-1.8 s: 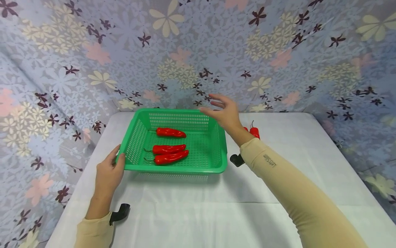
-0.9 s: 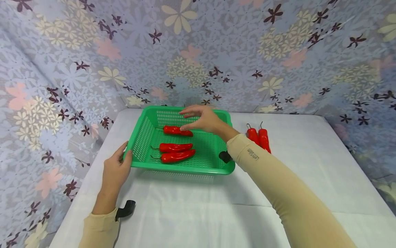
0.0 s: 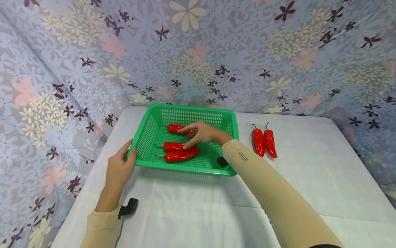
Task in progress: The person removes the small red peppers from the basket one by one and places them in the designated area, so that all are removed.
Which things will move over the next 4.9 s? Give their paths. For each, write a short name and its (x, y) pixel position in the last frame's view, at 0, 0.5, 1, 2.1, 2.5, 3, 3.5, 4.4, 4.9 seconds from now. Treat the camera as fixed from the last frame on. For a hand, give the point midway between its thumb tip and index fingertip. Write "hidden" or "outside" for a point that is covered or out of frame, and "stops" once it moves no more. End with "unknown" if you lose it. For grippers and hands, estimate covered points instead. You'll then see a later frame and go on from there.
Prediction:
small red pepper: (178, 147) (178, 147) (176, 147) (176, 145) (177, 143) (179, 135) (187, 119) (208, 100) (225, 97)
right hand: (186, 140) (184, 143) (184, 144) (185, 144) (187, 143) (188, 135) (196, 121) (216, 105) (233, 102)

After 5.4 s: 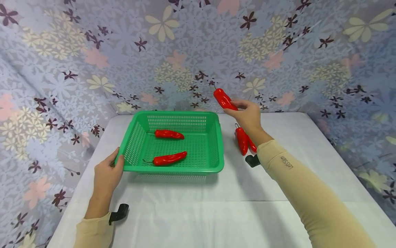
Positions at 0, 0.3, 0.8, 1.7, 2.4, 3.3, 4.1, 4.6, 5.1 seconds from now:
small red pepper: (225, 101) (241, 106) (256, 118) (265, 134) (262, 138) stops
right hand: (232, 106) (247, 111) (262, 124) (270, 140) (268, 142) (274, 136) (273, 120) (261, 113) (250, 107)

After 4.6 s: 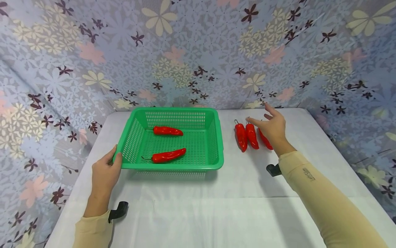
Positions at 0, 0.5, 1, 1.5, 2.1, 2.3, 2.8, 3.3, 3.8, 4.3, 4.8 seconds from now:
right hand: (261, 110) (251, 103) (239, 99) (219, 96) (194, 107) (186, 111) (174, 124) (170, 139) (171, 148) (170, 153) (170, 159)

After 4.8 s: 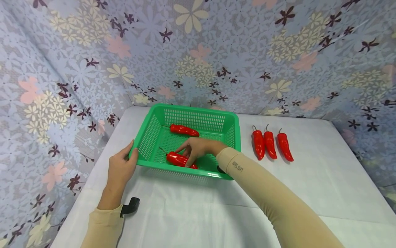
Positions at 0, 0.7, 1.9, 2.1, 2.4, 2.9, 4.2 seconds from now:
small red pepper: (181, 161) (180, 162) (180, 136) (181, 132) (184, 126) (199, 117) (242, 112)
right hand: (186, 159) (184, 160) (184, 132) (185, 128) (188, 122) (203, 113) (247, 107)

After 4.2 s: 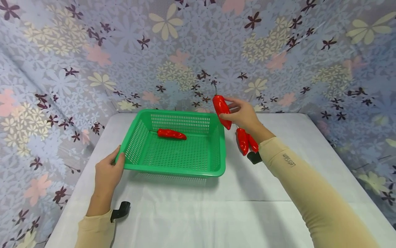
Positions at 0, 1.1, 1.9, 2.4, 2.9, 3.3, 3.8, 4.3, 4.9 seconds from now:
small red pepper: (222, 111) (261, 123) (279, 136) (280, 141) stops
right hand: (227, 106) (265, 119) (283, 133) (285, 139) (286, 141) (290, 133) (293, 127) (288, 120) (267, 110)

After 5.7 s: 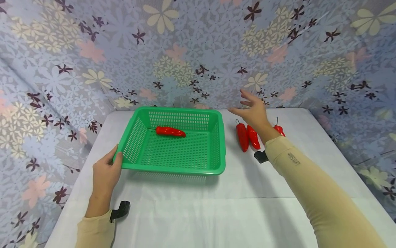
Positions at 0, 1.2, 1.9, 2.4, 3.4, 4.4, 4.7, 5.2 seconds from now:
small red pepper: (171, 132) (171, 132) (171, 132) (171, 132) (168, 131) (167, 135) (168, 130) (176, 118)
right hand: (239, 99) (198, 107) (189, 105) (179, 114) (175, 128) (174, 135) (175, 131) (186, 119)

